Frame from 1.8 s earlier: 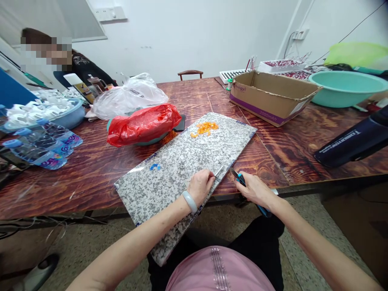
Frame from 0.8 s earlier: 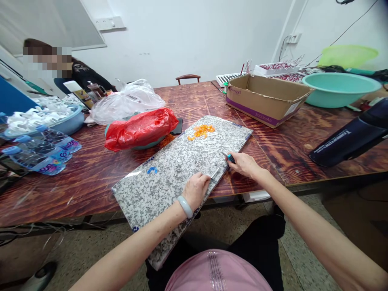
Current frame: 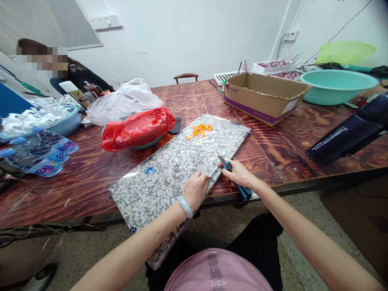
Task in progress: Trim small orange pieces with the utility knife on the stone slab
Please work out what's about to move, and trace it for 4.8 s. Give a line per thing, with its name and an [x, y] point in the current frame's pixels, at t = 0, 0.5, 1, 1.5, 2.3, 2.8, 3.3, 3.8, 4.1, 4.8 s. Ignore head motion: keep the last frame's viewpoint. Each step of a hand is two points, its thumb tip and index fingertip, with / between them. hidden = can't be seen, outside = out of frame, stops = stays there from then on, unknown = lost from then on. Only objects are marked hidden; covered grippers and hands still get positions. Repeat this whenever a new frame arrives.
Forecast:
blue and black utility knife: [235, 177] [234, 178] [233, 178] [233, 179] [223, 185] stops
right hand: [223, 170]/[219, 167] [222, 170]/[219, 167] [221, 170]/[219, 167] [222, 174]/[218, 171] [220, 186]/[221, 186] stops

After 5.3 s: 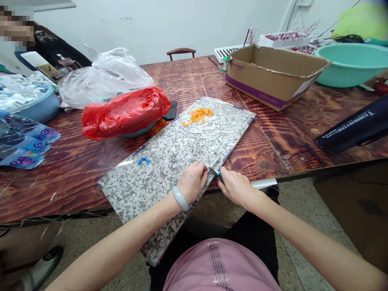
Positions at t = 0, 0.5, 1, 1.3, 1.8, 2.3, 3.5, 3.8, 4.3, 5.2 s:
blue and black utility knife: [221, 175] [216, 174] [225, 181] [227, 183] [225, 156] [232, 147] [241, 173] [241, 173] [239, 171] [236, 173]
right hand: [220, 180]/[222, 178] [219, 178]/[220, 175] [226, 185]/[227, 183] [226, 184]/[228, 184] [222, 159]/[222, 157] [229, 150]/[229, 148] [228, 163]/[229, 168] [228, 162]/[228, 165] [227, 162]/[222, 157] [224, 164]/[219, 157]

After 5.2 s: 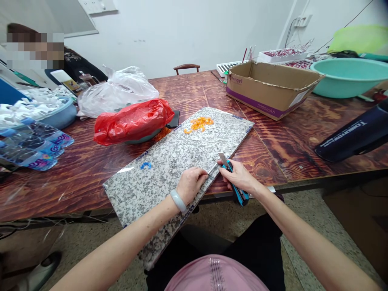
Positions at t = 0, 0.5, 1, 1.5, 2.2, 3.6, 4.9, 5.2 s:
blue and black utility knife: [233, 179] [228, 182] [222, 184] [219, 182] [215, 178] [227, 144] [224, 149] [196, 142]
long thin clear plastic tube: [207, 175] [207, 175] [205, 175] [205, 175] [203, 175] [138, 204] [137, 207] [134, 207]
left hand: [207, 176]/[208, 178] [208, 176]/[207, 178] [207, 177]/[206, 179] [207, 179]/[205, 179] [202, 175]/[201, 177] [161, 177]/[163, 176] stops
right hand: [221, 170]/[217, 163] [221, 180]/[223, 181] [218, 185]/[221, 185] [218, 186]/[220, 184] [218, 185]/[220, 182] [225, 150]/[225, 148] [219, 153]/[222, 152] [196, 146]/[198, 145]

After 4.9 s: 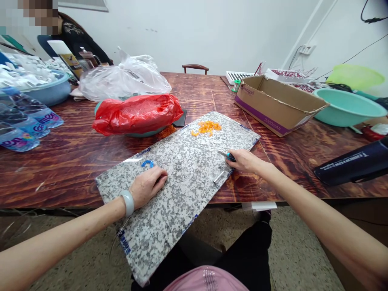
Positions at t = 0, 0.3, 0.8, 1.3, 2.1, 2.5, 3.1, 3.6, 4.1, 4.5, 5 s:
blue and black utility knife: [232, 158] [205, 147] [212, 143] [276, 183] [283, 192] stops
long thin clear plastic tube: [136, 210] [133, 210] [133, 211] [131, 217] [129, 215] [128, 216] stops
right hand: [227, 161]/[229, 160] [205, 151]/[206, 150] [208, 147]/[211, 145] [266, 179]/[267, 177] [267, 177]/[272, 181] [267, 177]/[271, 180] stops

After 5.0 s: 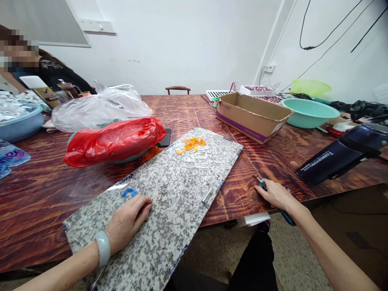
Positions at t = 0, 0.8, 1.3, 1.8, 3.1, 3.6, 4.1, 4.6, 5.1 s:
blue and black utility knife: [273, 198] [273, 198] [273, 197] [273, 198] [271, 196] [264, 191] [253, 180] [244, 173] hidden
left hand: [151, 209]/[151, 208] [152, 209]/[151, 206] [152, 209]/[151, 206] [162, 209]/[162, 209] [126, 213]/[133, 208] [134, 200]/[123, 195] [153, 176]/[147, 168] [122, 206]/[117, 207] [119, 205]/[117, 208]
right hand: [255, 185]/[260, 188] [256, 185]/[260, 188] [256, 185]/[260, 188] [256, 186]/[261, 188] [256, 189]/[259, 187] [256, 189]/[261, 191] [249, 181]/[253, 176] [235, 173]/[237, 167] [185, 169]/[186, 162]

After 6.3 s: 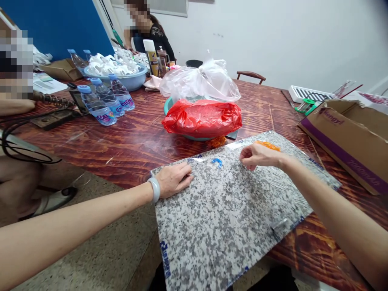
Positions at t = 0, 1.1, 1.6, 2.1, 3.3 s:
right hand: [245, 164]/[244, 164] [239, 167]/[240, 167] [233, 145]/[236, 147] [218, 110]/[219, 110] [254, 154]/[255, 155]

